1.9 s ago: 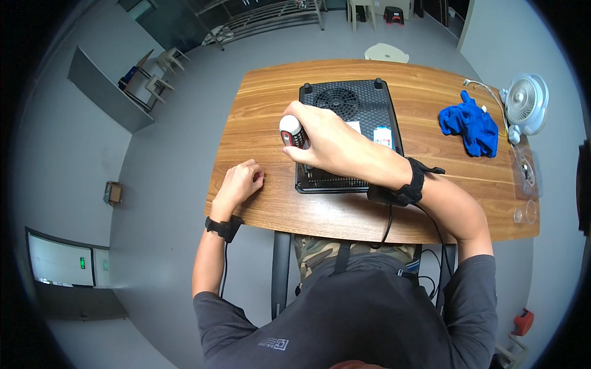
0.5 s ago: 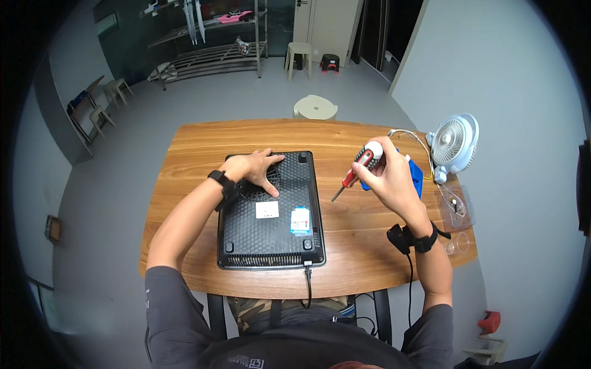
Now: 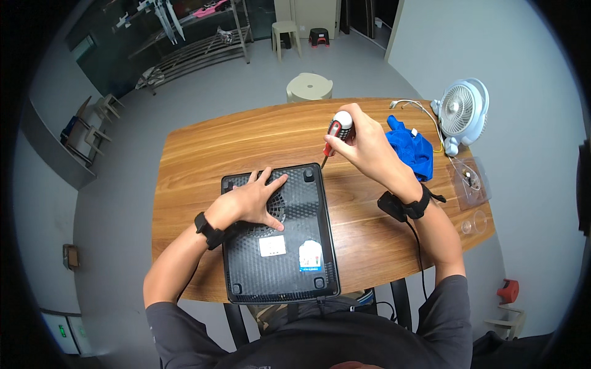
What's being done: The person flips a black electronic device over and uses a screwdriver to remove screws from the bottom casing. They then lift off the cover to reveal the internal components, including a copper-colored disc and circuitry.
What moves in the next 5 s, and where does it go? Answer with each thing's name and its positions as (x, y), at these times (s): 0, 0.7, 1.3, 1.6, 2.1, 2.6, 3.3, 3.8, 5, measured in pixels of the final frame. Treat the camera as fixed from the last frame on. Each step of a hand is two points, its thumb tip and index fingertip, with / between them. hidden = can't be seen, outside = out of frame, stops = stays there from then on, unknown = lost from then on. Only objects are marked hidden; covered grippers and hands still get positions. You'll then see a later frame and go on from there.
red and black screwdriver with white cap: (335, 135) (324, 133) (321, 131) (321, 132) (320, 135) (309, 137) (306, 134) stops
left hand: (280, 236)/(284, 177) (279, 242)/(283, 184) (279, 241)/(282, 183) (278, 241)/(282, 184) (280, 241)/(282, 183) (274, 234)/(280, 181) (311, 155)/(304, 144) stops
right hand: (327, 139)/(339, 120) (317, 142)/(324, 122) (315, 141)/(323, 123) (314, 142)/(323, 124) (311, 143)/(318, 127) (303, 142)/(306, 129) (303, 140)/(308, 121) (306, 141)/(307, 120) (305, 141)/(301, 116)

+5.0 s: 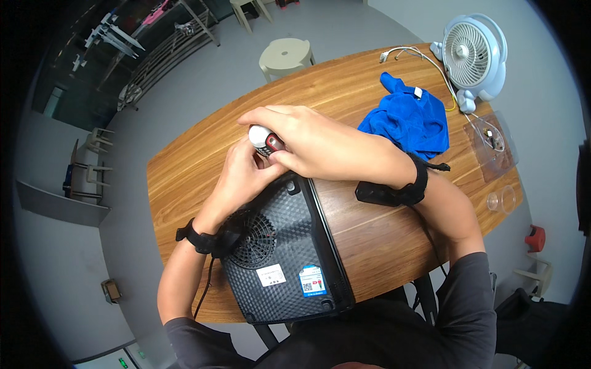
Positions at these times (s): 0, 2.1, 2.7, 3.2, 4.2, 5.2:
red and black screwdriver with white cap: (269, 145) (262, 136) (263, 140) (265, 145) (261, 136) (160, 234)
left hand: (286, 164)/(273, 150) (280, 161)/(271, 152) (283, 158)/(271, 145) (282, 167)/(272, 156) (280, 156)/(269, 141) (203, 240)/(200, 238)
right hand: (268, 160)/(252, 129) (269, 153)/(252, 112) (267, 157)/(246, 115) (267, 159)/(252, 122) (264, 151)/(246, 112) (171, 239)/(131, 217)

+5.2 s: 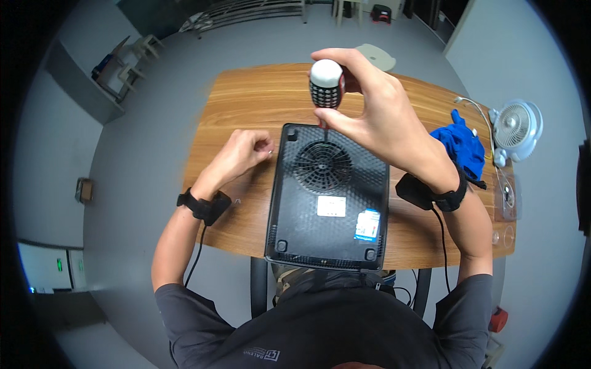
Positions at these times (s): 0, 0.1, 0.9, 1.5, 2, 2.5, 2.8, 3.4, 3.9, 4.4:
red and black screwdriver with white cap: (326, 94) (308, 102) (280, 116) (294, 86) (277, 90) (278, 92) (280, 91) (283, 100) (287, 93) (288, 95)
small metal screw: (271, 151) (243, 175) (236, 201) hidden hidden hidden hidden hidden hidden hidden
left hand: (270, 154)/(266, 151) (242, 173)/(239, 173) (232, 197)/(230, 191) (280, 142)/(269, 138) (295, 158)/(269, 159) (294, 158)/(270, 157) (294, 159)/(269, 158) (281, 114)/(280, 103) (288, 113)/(287, 99) (293, 117)/(283, 104)
right hand: (321, 107)/(321, 61) (304, 113)/(300, 70) (279, 126)/(267, 89) (290, 99)/(285, 65) (277, 102)/(268, 74) (275, 109)/(269, 79) (278, 108)/(273, 77) (280, 108)/(267, 86) (279, 98)/(276, 83) (282, 102)/(277, 81)

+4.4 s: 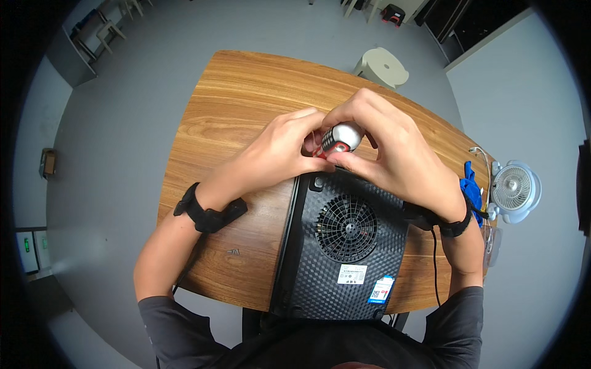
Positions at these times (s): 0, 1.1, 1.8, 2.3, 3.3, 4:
left hand: (329, 165)/(317, 141) (326, 171)/(318, 141) (334, 162)/(328, 137) (325, 163)/(326, 143) (324, 159)/(323, 143) (318, 164)/(315, 151)

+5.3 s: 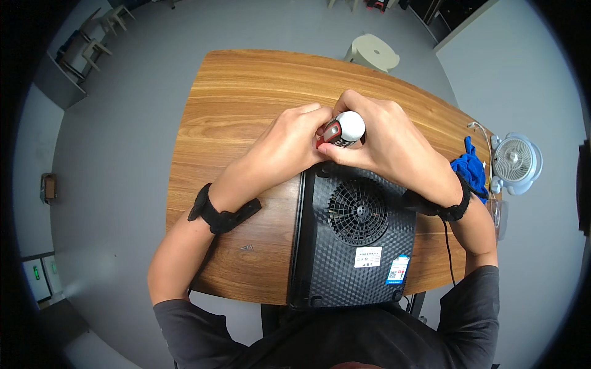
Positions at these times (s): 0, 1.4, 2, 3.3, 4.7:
red and black screwdriver with white cap: (338, 132) (343, 140) (340, 141) (338, 149) (344, 155)
left hand: (331, 146)/(324, 127) (305, 136)/(312, 136) (311, 131)/(308, 142) (309, 131)/(308, 142) (316, 145)/(326, 143)
right hand: (329, 145)/(347, 117) (329, 154)/(361, 131) (329, 158)/(345, 133) (337, 165)/(342, 137) (344, 172)/(338, 141)

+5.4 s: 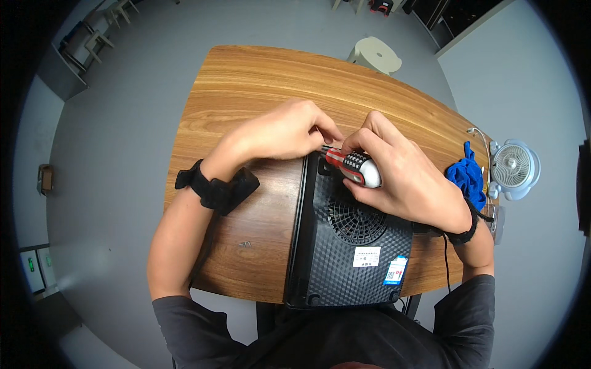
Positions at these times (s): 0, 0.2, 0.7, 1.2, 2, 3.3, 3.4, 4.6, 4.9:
red and black screwdriver with white cap: (350, 164) (355, 152) (364, 143) (367, 146) (403, 159) (445, 188) (442, 189) hidden hidden
left hand: (315, 137)/(329, 134) (302, 130)/(319, 129) (305, 134)/(317, 132) (308, 136)/(316, 131) (306, 131)/(308, 127) (314, 152)/(306, 135) (312, 149)/(304, 133) (307, 254)/(285, 210) (310, 164)/(286, 135)
right hand: (353, 180)/(356, 149) (359, 167)/(360, 141) (364, 155)/(371, 133) (365, 160)/(373, 137) (400, 172)/(410, 151) (441, 197)/(450, 190) (439, 201)/(449, 193) (393, 176)/(399, 148) (391, 166)/(393, 145)

